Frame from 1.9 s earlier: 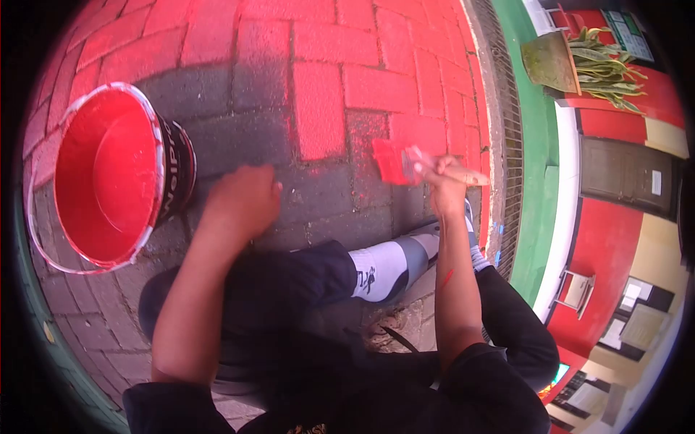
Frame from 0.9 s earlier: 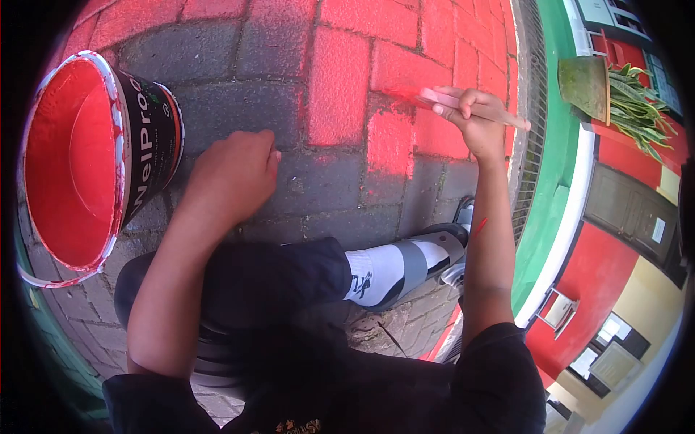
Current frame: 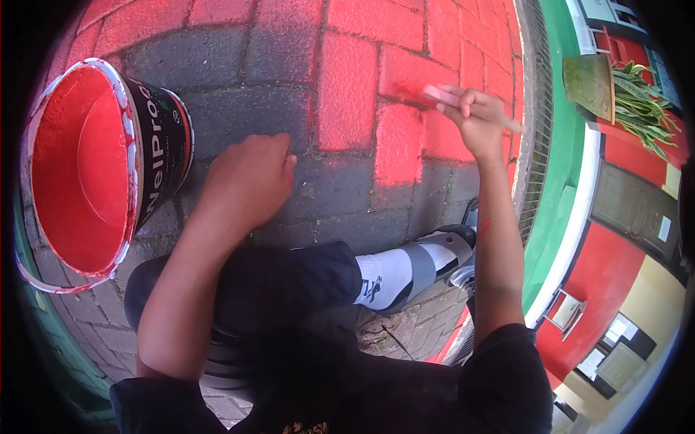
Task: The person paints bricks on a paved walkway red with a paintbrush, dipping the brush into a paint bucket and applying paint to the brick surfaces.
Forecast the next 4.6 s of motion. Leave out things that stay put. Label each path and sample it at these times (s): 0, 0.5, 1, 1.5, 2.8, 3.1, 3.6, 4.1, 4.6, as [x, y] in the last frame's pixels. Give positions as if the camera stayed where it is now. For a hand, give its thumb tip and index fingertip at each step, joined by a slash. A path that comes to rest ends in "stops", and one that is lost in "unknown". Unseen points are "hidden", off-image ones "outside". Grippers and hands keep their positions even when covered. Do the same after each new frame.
wooden-handled paintbrush with red bristles: [450, 101] [422, 197] [422, 154] [429, 137] [422, 214] [423, 132] [412, 223] [444, 110] [430, 198]
right hand: [440, 109]/[459, 121] [420, 202]/[444, 210] [418, 155]/[432, 174] [420, 147]/[447, 150] [423, 210]/[440, 224] [420, 140]/[439, 146] [413, 219]/[424, 235] [423, 119]/[445, 132] [427, 188]/[444, 204]

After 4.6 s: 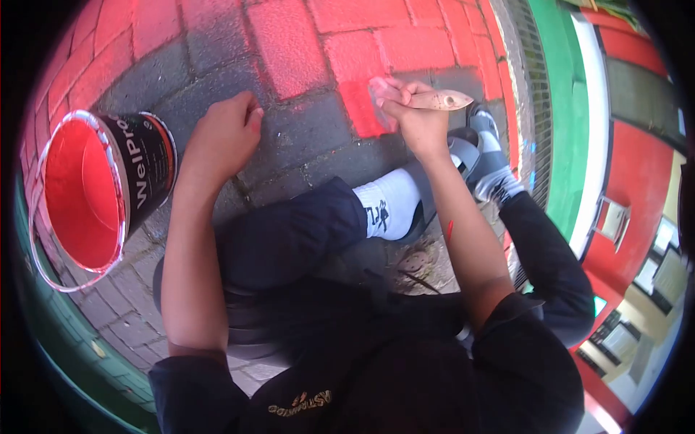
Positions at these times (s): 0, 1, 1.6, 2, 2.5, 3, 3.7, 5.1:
wooden-handled paintbrush with red bristles: [397, 102] [396, 71] [442, 58] [445, 67] [424, 90] [422, 94] [446, 94] [353, 62]
right hand: [391, 94]/[414, 103] [385, 71]/[401, 80] [427, 56]/[445, 67] [436, 63]/[454, 78] [419, 94]/[435, 103] [420, 99]/[436, 110] [437, 93]/[456, 101] [356, 61]/[376, 69]

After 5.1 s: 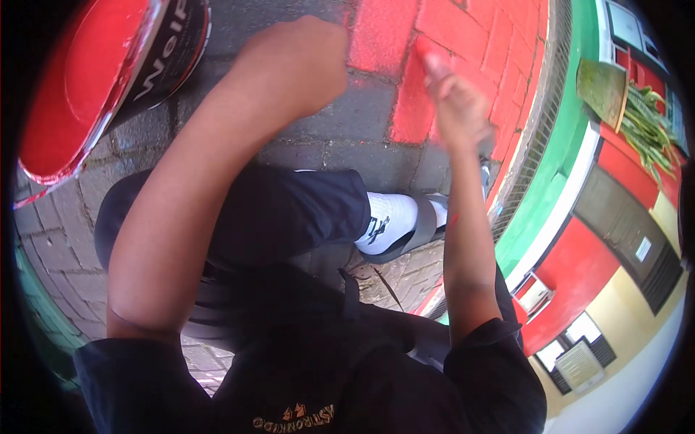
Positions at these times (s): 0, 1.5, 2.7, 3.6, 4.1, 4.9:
wooden-handled paintbrush with red bristles: [441, 78] [464, 39] [456, 61] hidden hidden outside
left hand: [331, 54]/[317, 53] [326, 59]/[322, 54] [343, 71]/[329, 69] [371, 131]/[376, 120] [368, 135]/[377, 124] [360, 163]/[351, 143]
right hand: [444, 79]/[458, 99] [454, 37]/[473, 53] [457, 64]/[465, 79] unknown

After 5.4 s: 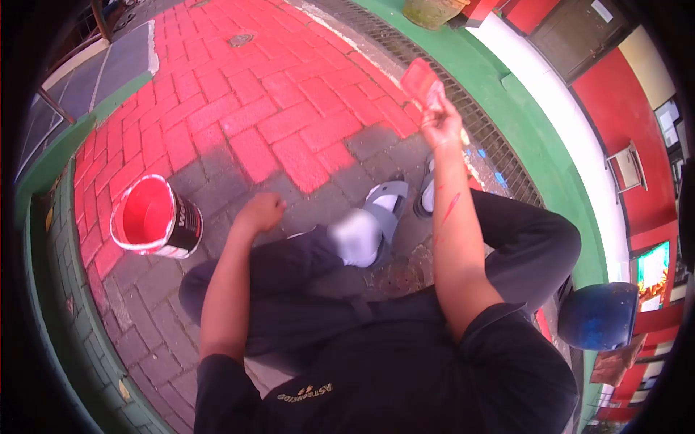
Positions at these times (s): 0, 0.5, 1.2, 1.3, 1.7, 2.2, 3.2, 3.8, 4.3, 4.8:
wooden-handled paintbrush with red bristles: [432, 93] [434, 110] [402, 115] [392, 118] [379, 128] [362, 135] [380, 129] [364, 134] [384, 125] [385, 115]
left hand: [284, 203]/[278, 206] [354, 182]/[345, 184] [343, 186]/[338, 191] [342, 186]/[336, 191] [342, 193]/[336, 197] [342, 196]/[338, 202] [344, 197]/[339, 200] stops
right hand: [440, 92]/[439, 85] [438, 106]/[443, 104] [395, 118]/[400, 115] [386, 119]/[391, 119] [376, 130]/[383, 129] [358, 137]/[366, 138] [379, 130]/[387, 126] [362, 136]/[372, 135] [386, 127]/[391, 126] [380, 117]/[388, 113]

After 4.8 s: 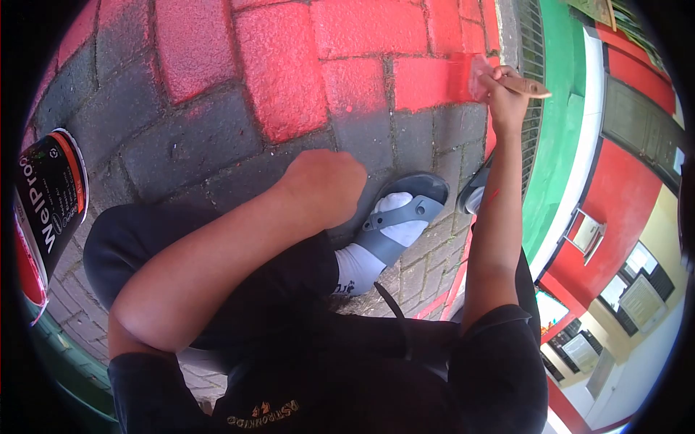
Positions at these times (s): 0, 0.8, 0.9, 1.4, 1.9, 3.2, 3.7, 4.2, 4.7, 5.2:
wooden-handled paintbrush with red bristles: [485, 79] [448, 86] [443, 80] [432, 115] [499, 99] [491, 75] [483, 87] [480, 90] [476, 107] [460, 100]
left hand: [348, 193]/[339, 187] [350, 192]/[344, 188] [349, 192]/[341, 187] [345, 188]/[340, 184] [358, 202]/[345, 192] [361, 206]/[350, 199] [368, 206]/[356, 199] [370, 207]/[360, 199] [382, 223]/[375, 213] [350, 209]/[345, 202]
right hand: [476, 73]/[492, 80] [440, 86]/[461, 95] [439, 76]/[458, 85] [425, 119]/[428, 129] [488, 98]/[493, 105] [490, 81]/[498, 85] [494, 80]/[493, 86] [489, 83]/[491, 88] [494, 90]/[493, 105] [482, 76]/[471, 85]

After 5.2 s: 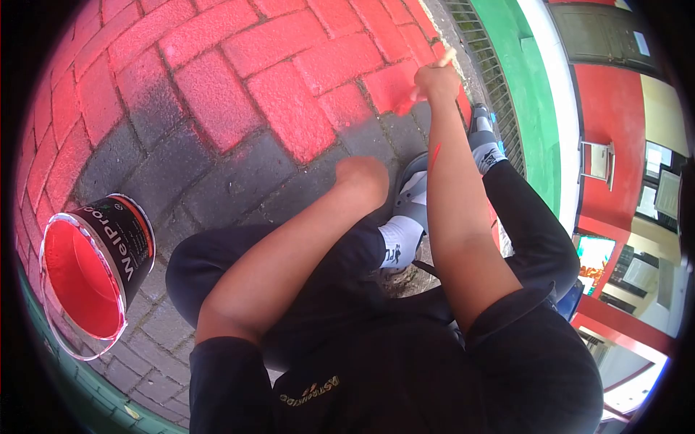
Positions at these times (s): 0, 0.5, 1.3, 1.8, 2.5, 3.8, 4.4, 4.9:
wooden-handled paintbrush with red bristles: [419, 87] [409, 91] [398, 87] [425, 108] [414, 92] [373, 101] [350, 145] [377, 154]
left hand: [374, 187]/[369, 186] [363, 193]/[359, 191] [367, 197]/[362, 195] [365, 199]/[360, 197] [367, 200]/[357, 198] [366, 248]/[362, 240] [381, 274]/[373, 267] [382, 272]/[376, 267]
right hand: [425, 63]/[422, 73] [415, 72]/[417, 80] [404, 71]/[406, 75] [426, 94]/[427, 100] [424, 77]/[424, 77] [372, 99]/[387, 103] [358, 156]/[364, 153] [383, 162]/[393, 165]

